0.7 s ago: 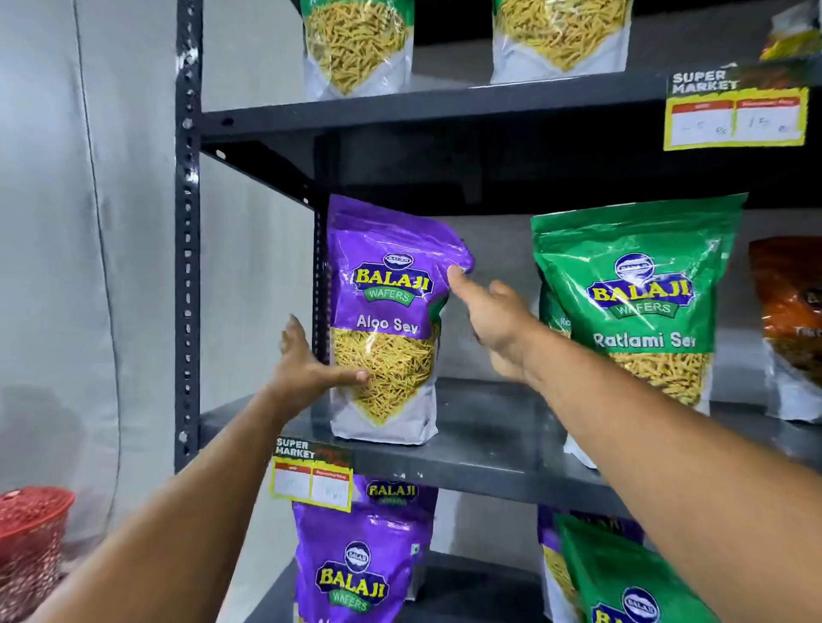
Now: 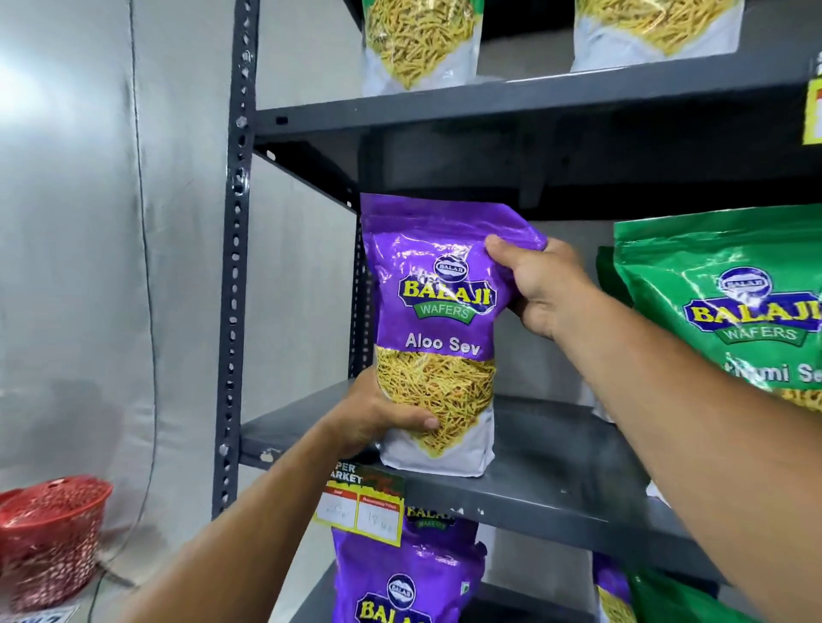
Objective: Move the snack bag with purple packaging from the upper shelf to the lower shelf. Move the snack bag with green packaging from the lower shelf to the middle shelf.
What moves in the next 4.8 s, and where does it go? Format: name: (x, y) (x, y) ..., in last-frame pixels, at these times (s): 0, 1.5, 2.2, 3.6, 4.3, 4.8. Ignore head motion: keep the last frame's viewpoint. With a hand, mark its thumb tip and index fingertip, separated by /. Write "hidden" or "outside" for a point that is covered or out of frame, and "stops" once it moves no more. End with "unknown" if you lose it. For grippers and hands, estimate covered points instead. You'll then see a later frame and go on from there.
purple Balaji Aloo Sev snack bag: (439, 334) outside outside stops
green Balaji Ratlami Sev snack bag: (674, 604) (674, 604) (674, 604) outside (660, 465) (514, 317)
left hand: (437, 435)/(439, 382) outside outside unknown
right hand: (479, 245)/(486, 241) outside outside/(731, 586) outside (760, 292)/(753, 268) (550, 205)/(558, 186)

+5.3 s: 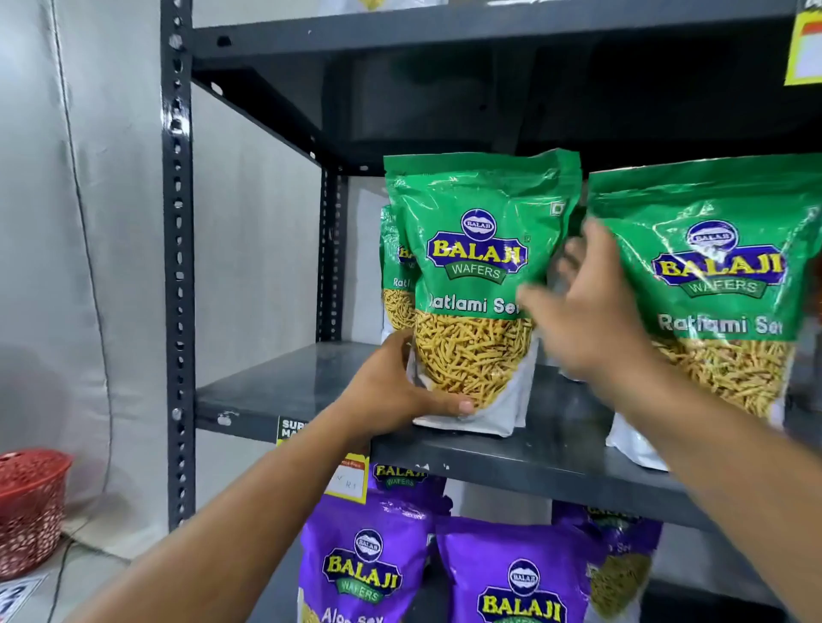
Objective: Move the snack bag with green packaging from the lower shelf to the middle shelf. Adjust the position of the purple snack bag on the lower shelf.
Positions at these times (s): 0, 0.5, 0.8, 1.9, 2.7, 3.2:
purple Balaji Aloo Sev snack bag: (520, 593) (520, 593) (520, 593) (520, 593) outside outside
green Balaji Ratlami Sev snack bag: (475, 293) (431, 288) (398, 285) (417, 333) stops
left hand: (469, 413)/(435, 348) (366, 394)/(393, 369) (332, 394)/(366, 363) outside outside outside
right hand: (522, 280)/(578, 215) (459, 393)/(454, 376) (431, 392)/(432, 359) outside outside outside

